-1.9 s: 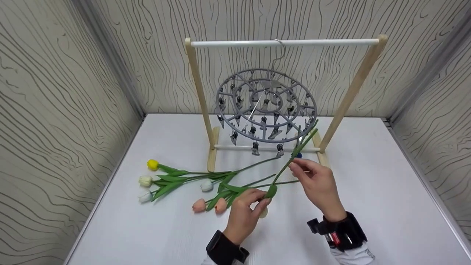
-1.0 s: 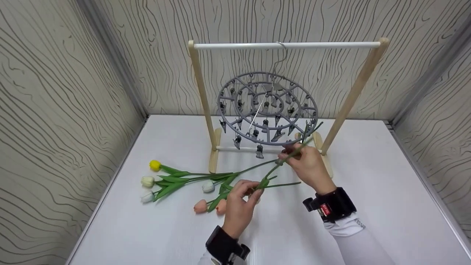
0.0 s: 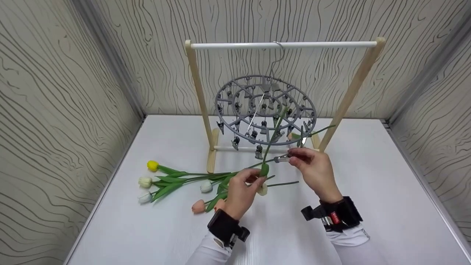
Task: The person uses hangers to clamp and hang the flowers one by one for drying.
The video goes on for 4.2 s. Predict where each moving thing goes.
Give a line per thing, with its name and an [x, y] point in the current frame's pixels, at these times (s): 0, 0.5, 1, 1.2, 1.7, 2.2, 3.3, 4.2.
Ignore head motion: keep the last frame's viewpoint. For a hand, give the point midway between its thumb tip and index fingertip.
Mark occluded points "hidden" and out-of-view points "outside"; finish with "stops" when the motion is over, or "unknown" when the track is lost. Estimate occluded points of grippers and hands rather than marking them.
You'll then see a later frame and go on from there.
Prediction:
cream white tulip: [266, 153] [273, 152] [278, 151] [278, 152] [278, 151] [276, 151] [285, 156] [300, 149]
left hand: [271, 182] [275, 182] [279, 182] [280, 181] [280, 182] [280, 182] [266, 189] [250, 195]
right hand: [294, 162] [296, 160] [295, 161] [295, 161] [294, 160] [292, 161] [300, 157] [310, 157]

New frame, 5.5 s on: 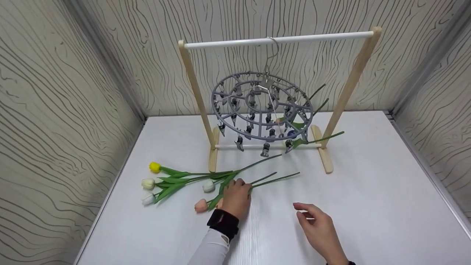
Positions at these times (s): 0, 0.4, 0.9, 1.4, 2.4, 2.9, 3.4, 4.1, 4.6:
peach pink tulip: [254, 186] [255, 194] [265, 187] [270, 184] [273, 177] [264, 174] [256, 171] [243, 166] [243, 168]
left hand: [256, 196] [254, 200] [264, 196] [272, 196] [273, 196] [275, 196] [268, 193] [262, 190] [263, 190]
right hand: [301, 214] [299, 216] [296, 209] [292, 198] [283, 182] [275, 182] [281, 169] [285, 160] [287, 156]

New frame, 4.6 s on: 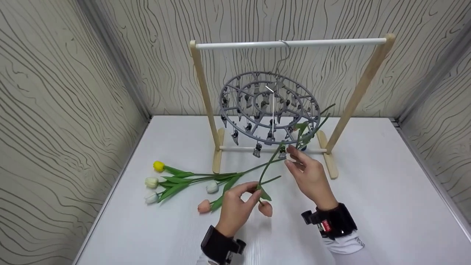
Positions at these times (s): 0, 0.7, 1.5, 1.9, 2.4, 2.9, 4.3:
peach pink tulip: [263, 172] [268, 168] [276, 158] stops
left hand: [267, 193] [273, 187] [282, 178] [285, 176] [287, 177] [288, 176] [277, 179]

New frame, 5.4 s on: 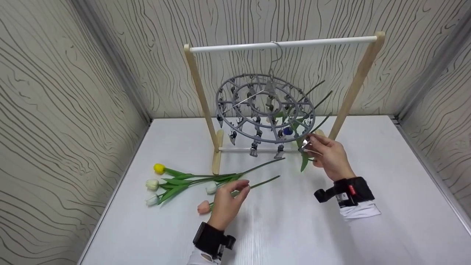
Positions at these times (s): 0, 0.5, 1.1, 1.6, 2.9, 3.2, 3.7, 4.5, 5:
peach pink tulip: [301, 148] [303, 144] [301, 141] [299, 143] [284, 154] stops
peach pink tulip: [235, 194] [235, 194] [237, 193] [240, 193] [264, 196] [266, 199] [252, 193] [258, 200] [264, 197]
left hand: [255, 191] [247, 193] [237, 204] [237, 206] [266, 218] [265, 221] [249, 214] [247, 210] [255, 205]
right hand: [312, 143] [316, 139] [312, 142] [312, 146] [284, 206] [279, 207] [275, 207] [273, 208] [281, 201]

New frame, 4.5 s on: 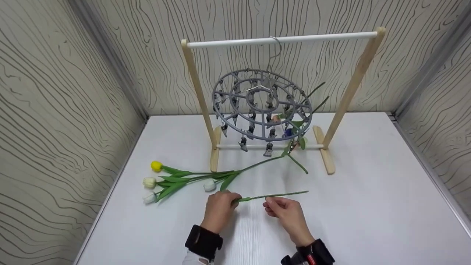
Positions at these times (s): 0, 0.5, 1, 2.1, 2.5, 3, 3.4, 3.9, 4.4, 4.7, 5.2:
peach pink tulip: [257, 197] [263, 194] [271, 188] [255, 172] [252, 168] [250, 166] [249, 163] stops
left hand: [245, 208] [253, 202] [266, 195] [259, 190] [255, 188] [253, 187] [254, 185] [254, 183] [253, 182] stops
right hand: [271, 205] [279, 198] [281, 193] [274, 169] [271, 158] [266, 154] [266, 154] [262, 158] [264, 162] [265, 164] [259, 161]

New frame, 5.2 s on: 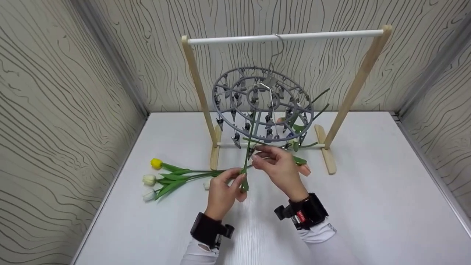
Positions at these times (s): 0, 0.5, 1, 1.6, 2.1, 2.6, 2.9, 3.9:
peach pink tulip: [247, 159] [244, 159] [245, 159] [245, 158] [254, 157] [260, 156] [261, 156] [263, 162]
left hand: [251, 179] [250, 180] [251, 180] [252, 179] [260, 179] [265, 179] stops
right hand: [260, 160] [260, 154] [260, 152] [270, 161] [275, 162] [277, 162] [278, 163] [281, 163]

